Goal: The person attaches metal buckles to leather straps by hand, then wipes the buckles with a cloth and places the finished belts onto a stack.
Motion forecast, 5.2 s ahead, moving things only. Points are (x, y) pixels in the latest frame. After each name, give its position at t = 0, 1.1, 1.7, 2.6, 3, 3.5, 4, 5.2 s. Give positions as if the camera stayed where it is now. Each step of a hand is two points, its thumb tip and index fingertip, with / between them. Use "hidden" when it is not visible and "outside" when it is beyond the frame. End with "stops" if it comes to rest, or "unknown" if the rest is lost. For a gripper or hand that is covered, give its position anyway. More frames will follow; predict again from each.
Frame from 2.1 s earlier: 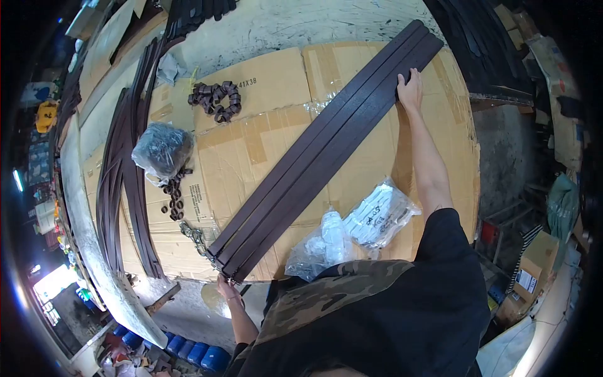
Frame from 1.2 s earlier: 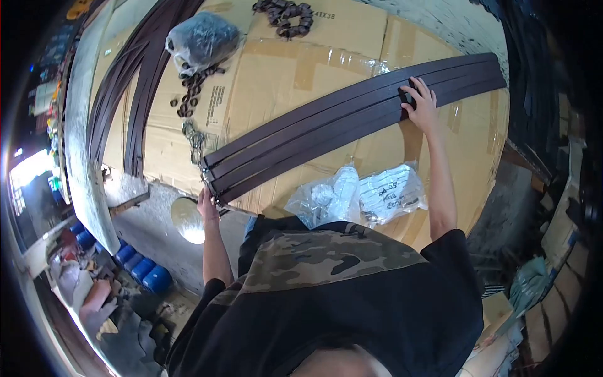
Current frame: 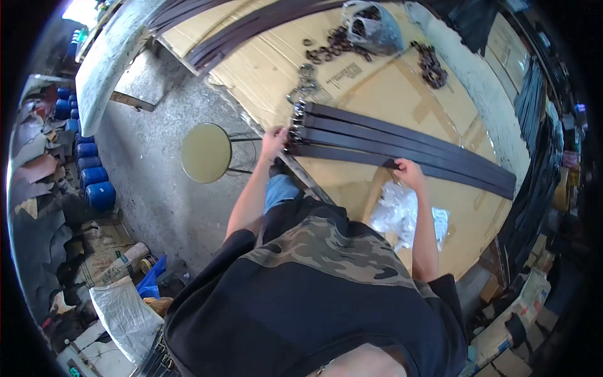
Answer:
dark brown leather belt with buckle: (366, 159) (381, 157) stops
dark brown leather strap with keeper loop: hidden hidden (269, 16) (254, 22) (252, 21) (261, 9) (241, 22) (240, 22)
metal belt buckle: hidden hidden hidden (267, 69) (256, 83) (246, 80) (226, 89) (218, 73)
left hand: (286, 129)/(287, 131) (199, 142)/(201, 144) (215, 57)/(213, 54) (228, 71)/(226, 76) (229, 71)/(228, 77) (226, 64)/(227, 71) (225, 63)/(225, 69) (216, 77)/(217, 82)
right hand: (396, 173)/(397, 162) (273, 62)/(275, 58) (309, 46)/(313, 44) (266, 71)/(267, 67) (259, 91)/(259, 83) (242, 84)/(242, 82) (221, 86)/(220, 83) (229, 65)/(228, 67)

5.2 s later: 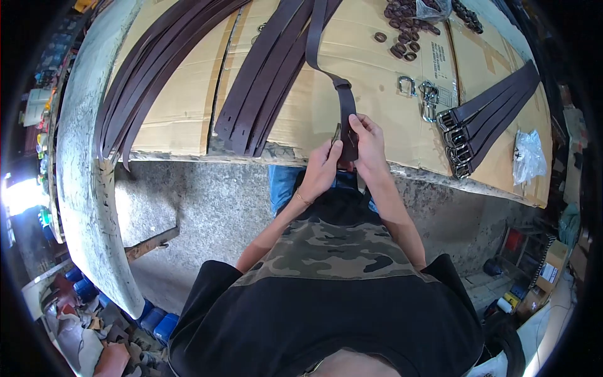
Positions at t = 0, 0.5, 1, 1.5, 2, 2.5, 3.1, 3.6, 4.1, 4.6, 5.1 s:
dark brown leather strap with keeper loop: (315, 33) (314, 35) (316, 38) (313, 43) (315, 43) (315, 43) (314, 47) (312, 46) (311, 50) (311, 45) (316, 13)
metal belt buckle: (336, 136) (323, 145) (318, 145) (320, 149) (325, 152) (325, 146) (325, 146) (323, 143) (320, 146) (320, 145) (327, 153)
left hand: (342, 145)/(347, 152) (332, 141)/(336, 152) (324, 143)/(323, 163) (323, 156)/(329, 154) (333, 148)/(339, 156) (335, 144)/(339, 148) (327, 134)/(333, 147) (322, 132)/(331, 141) (314, 137)/(327, 148) (319, 133)/(322, 138) (324, 138)/(324, 145)
right hand: (353, 114)/(347, 118) (336, 121)/(334, 125) (333, 129)/(333, 134) (330, 129)/(332, 142) (334, 129)/(329, 137) (330, 123)/(328, 136) (329, 123)/(323, 132) (325, 118)/(316, 119) (321, 123)/(318, 131) (321, 123)/(321, 128) (326, 130)/(326, 141)

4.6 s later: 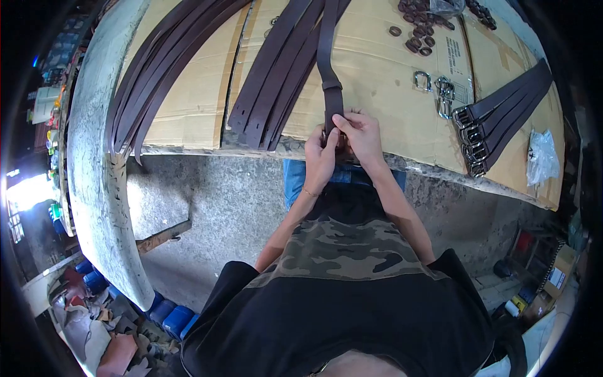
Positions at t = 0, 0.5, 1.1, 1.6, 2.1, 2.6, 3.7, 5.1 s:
dark brown leather strap with keeper loop: (326, 38) (330, 6) (328, 7) (327, 31) (327, 33) (327, 37) (325, 32) (329, 30)
metal belt buckle: (335, 139) (343, 147) (348, 147) (343, 145) (343, 148) (343, 152) (332, 145) (338, 145)
right hand: (337, 118)/(337, 123) (341, 124)/(342, 136) (348, 125)/(348, 129) (348, 126)/(349, 133) (346, 129)/(346, 133) (341, 128)/(341, 130) (336, 98)/(337, 104) (336, 117)/(337, 112)

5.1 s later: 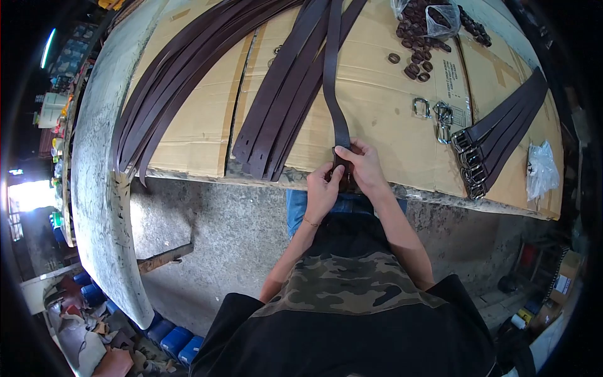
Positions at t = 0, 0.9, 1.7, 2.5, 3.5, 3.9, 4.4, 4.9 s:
dark brown leather strap with keeper loop: (331, 61) (330, 80) (332, 101) (332, 97) (338, 101) (339, 102) (339, 102) (345, 79)
metal belt buckle: (340, 176) (339, 174) (335, 187) (337, 185) (340, 192) (341, 195) (340, 196) (320, 215)
left hand: (341, 167)/(343, 171) (338, 164)/(343, 167) (337, 183)/(339, 176) (331, 170)/(340, 172) (337, 184)/(341, 184) (338, 185)/(344, 185) (337, 183)/(343, 183) (322, 202)/(324, 210)
right hand: (338, 149)/(339, 143) (350, 143)/(341, 159) (341, 153)/(337, 159) (340, 156)/(338, 154) (338, 176)/(338, 173) (344, 171)/(342, 174) (348, 166)/(342, 172) (351, 101)/(338, 106)

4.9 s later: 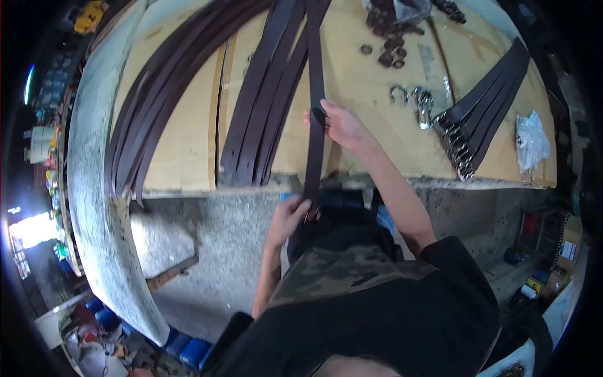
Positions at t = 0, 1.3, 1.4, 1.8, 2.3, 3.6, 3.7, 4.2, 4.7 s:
dark brown leather strap with keeper loop: (317, 80) (523, 173) (522, 189) (516, 142) (502, 112) (494, 100) (494, 101) (496, 99) (486, 109)
metal belt buckle: (310, 214) (425, 198) (434, 197) (467, 166) (479, 177) (483, 148) (483, 152) (475, 154) (469, 160)
left hand: (310, 202)/(313, 209) (423, 198)/(420, 202) (434, 196)/(428, 196) (468, 158)/(465, 161) (480, 175)/(475, 177) (478, 149)/(474, 151) (477, 149)/(471, 152) (471, 153)/(464, 157) (463, 157)/(456, 160)

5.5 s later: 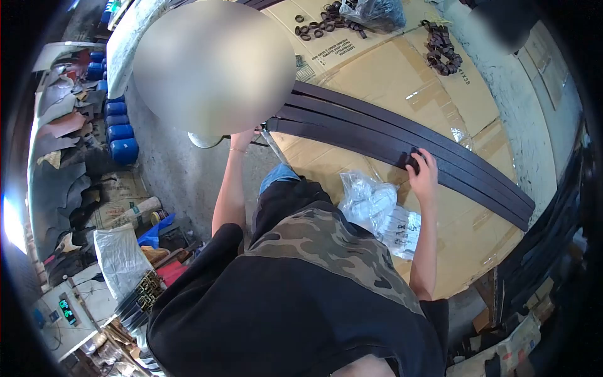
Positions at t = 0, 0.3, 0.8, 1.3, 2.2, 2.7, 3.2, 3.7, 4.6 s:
dark brown leather strap with keeper loop: (358, 146) (360, 145) (364, 145) (362, 144) (367, 149) (371, 152) stops
crumpled clear plastic bag with white contents: (366, 200) (366, 200) (366, 200) (366, 200) (366, 200) (366, 200) (368, 202) (376, 210) (351, 181)
left hand: (258, 117)/(257, 114) (257, 117)/(255, 115) (262, 118)/(260, 120) (256, 119)/(258, 120) (256, 132)/(255, 110) (243, 120)/(252, 110) (207, 128)/(210, 130) (212, 105)/(216, 106) (286, 86)/(295, 87)
right hand: (412, 166)/(416, 154) (403, 171)/(408, 156) (406, 173)/(408, 159) (399, 168)/(406, 157) (277, 145)/(282, 144) (308, 173)/(313, 174) (342, 202)/(360, 222) (345, 201)/(356, 225) (349, 187)/(356, 188)

